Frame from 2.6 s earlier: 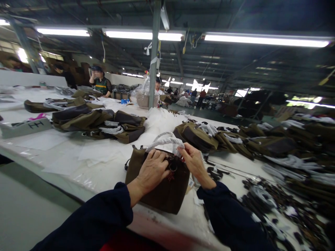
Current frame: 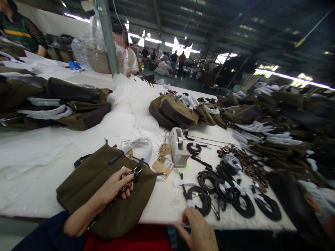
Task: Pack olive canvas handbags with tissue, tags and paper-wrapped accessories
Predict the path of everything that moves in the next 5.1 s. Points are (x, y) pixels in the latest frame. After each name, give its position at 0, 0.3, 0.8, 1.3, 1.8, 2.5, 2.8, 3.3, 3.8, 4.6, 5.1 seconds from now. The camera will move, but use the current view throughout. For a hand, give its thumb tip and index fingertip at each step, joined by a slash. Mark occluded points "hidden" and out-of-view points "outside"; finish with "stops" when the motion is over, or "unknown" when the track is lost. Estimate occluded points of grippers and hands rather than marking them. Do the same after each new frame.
thin plastic tag fastener: hidden hidden (186, 226) (161, 214) (132, 200) (131, 177) (136, 183) hidden hidden hidden hidden
left hand: (136, 173)/(136, 178) (135, 174)/(134, 179) (133, 178)/(134, 173) (130, 183)/(134, 183) (130, 183)/(133, 185) (129, 186)/(130, 178) (129, 186)/(128, 177) (129, 186)/(129, 177) (128, 186)/(128, 177) (130, 186)/(130, 178) (130, 178)/(130, 180)
right hand: (178, 220)/(185, 223) (183, 221)/(185, 228) (185, 236)/(187, 239) unknown

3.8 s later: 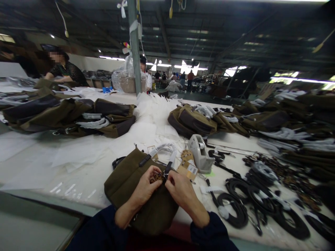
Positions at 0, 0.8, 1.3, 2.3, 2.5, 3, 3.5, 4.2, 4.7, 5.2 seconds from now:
leopard-print bag charm: (155, 178) (158, 178) (162, 182) (160, 184) (162, 182) (160, 184) stops
left hand: (162, 182)/(161, 174) (164, 182)/(163, 175) (163, 174)/(162, 177) (165, 180)/(166, 180) (166, 176)/(167, 178) (169, 166)/(170, 166) (169, 171)/(169, 173) (173, 169)/(167, 171) (171, 172)/(170, 169) (166, 173)/(168, 169)
right hand: (170, 181)/(170, 184) (170, 180)/(169, 183) (171, 178)/(170, 182) (173, 179)/(171, 180) (179, 179)/(177, 180) (173, 173)/(172, 177) (169, 170)/(171, 175) (168, 177)/(165, 172) (170, 176)/(170, 176) (170, 174)/(168, 173)

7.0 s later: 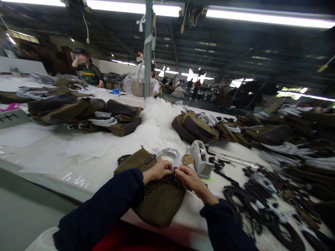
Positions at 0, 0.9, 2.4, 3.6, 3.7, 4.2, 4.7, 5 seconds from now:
right hand: (176, 171)/(178, 177) (178, 176)/(182, 181) (174, 176)/(179, 182) (175, 180)/(179, 185) stops

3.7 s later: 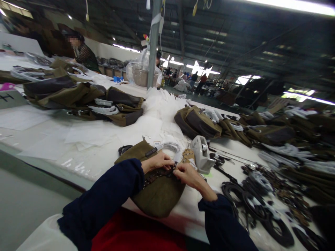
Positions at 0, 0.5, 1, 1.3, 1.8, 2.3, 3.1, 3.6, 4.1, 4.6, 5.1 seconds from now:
leopard-print bag charm: (163, 172) (164, 173) (164, 173) (163, 173) (163, 173) (178, 170) (179, 172) (182, 170) (182, 170) hidden hidden
thin plastic tag fastener: hidden hidden hidden hidden hidden hidden hidden (177, 159) (173, 164) stops
left hand: (177, 164)/(173, 167) (176, 166)/(173, 167) (174, 168)/(173, 167) (173, 168)/(173, 167) (170, 166)/(173, 167) (171, 166)/(171, 166) (170, 165)/(171, 164) (175, 156)/(173, 156) (171, 161)/(170, 158) (172, 163)/(172, 164) (174, 166)/(172, 169)
right hand: (176, 173)/(179, 178) (176, 172)/(178, 178) (176, 171)/(178, 177) (174, 172)/(177, 178) (172, 169)/(175, 175) (186, 164)/(185, 165) (177, 165)/(176, 166) (188, 158)/(185, 160) (177, 166)/(176, 166) (173, 167)/(172, 168) (176, 164)/(175, 166)

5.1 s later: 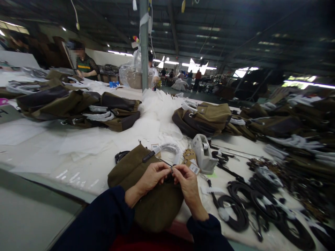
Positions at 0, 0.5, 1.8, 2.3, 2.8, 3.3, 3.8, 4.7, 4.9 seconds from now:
leopard-print bag charm: hidden hidden (173, 185) (176, 187) (176, 184) (164, 183) (153, 190) (141, 176) (147, 169)
left hand: (172, 170)/(171, 173) (171, 171)/(170, 175) (172, 171)/(169, 176) (171, 178)/(162, 178) (165, 178)/(161, 185) (162, 180)/(157, 183) (158, 179)/(155, 185) (155, 179)/(154, 181) (155, 176)/(153, 180)
right hand: (174, 168)/(174, 170) (172, 170)/(172, 172) (172, 181)/(173, 180) (167, 182)/(172, 183) (163, 182)/(168, 183) (177, 178)/(179, 182) (155, 187)/(152, 188) (169, 152)/(168, 148) (174, 134)/(175, 129)

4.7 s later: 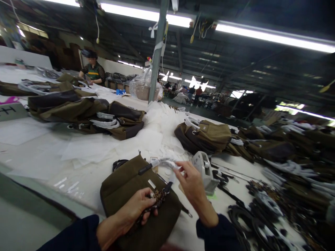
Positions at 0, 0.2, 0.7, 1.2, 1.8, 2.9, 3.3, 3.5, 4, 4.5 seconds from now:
leopard-print bag charm: (157, 199) (158, 197) (159, 194) (160, 193) (167, 187) (160, 200) (161, 204) (161, 202) (160, 202) (155, 205)
white tissue paper sheet: hidden (172, 147) (174, 139) outside (163, 219) (146, 233) (149, 232) (147, 230) (139, 224) (141, 227)
left hand: (160, 198)/(157, 199) (160, 195)/(156, 199) (160, 193)/(156, 198) (163, 190)/(159, 193) (172, 187)/(171, 188) (164, 200)/(161, 199) (166, 203)/(161, 203) (166, 202)/(160, 201) (163, 202)/(159, 203) (160, 203)/(158, 203)
right hand: (175, 170)/(174, 166) (178, 150)/(179, 146) (180, 136)/(180, 140) (168, 240)/(168, 243) (175, 201)/(179, 214) (172, 201)/(174, 214) (175, 193)/(178, 203) (164, 188)/(169, 190) (163, 189)/(165, 190) (163, 206)/(157, 201)

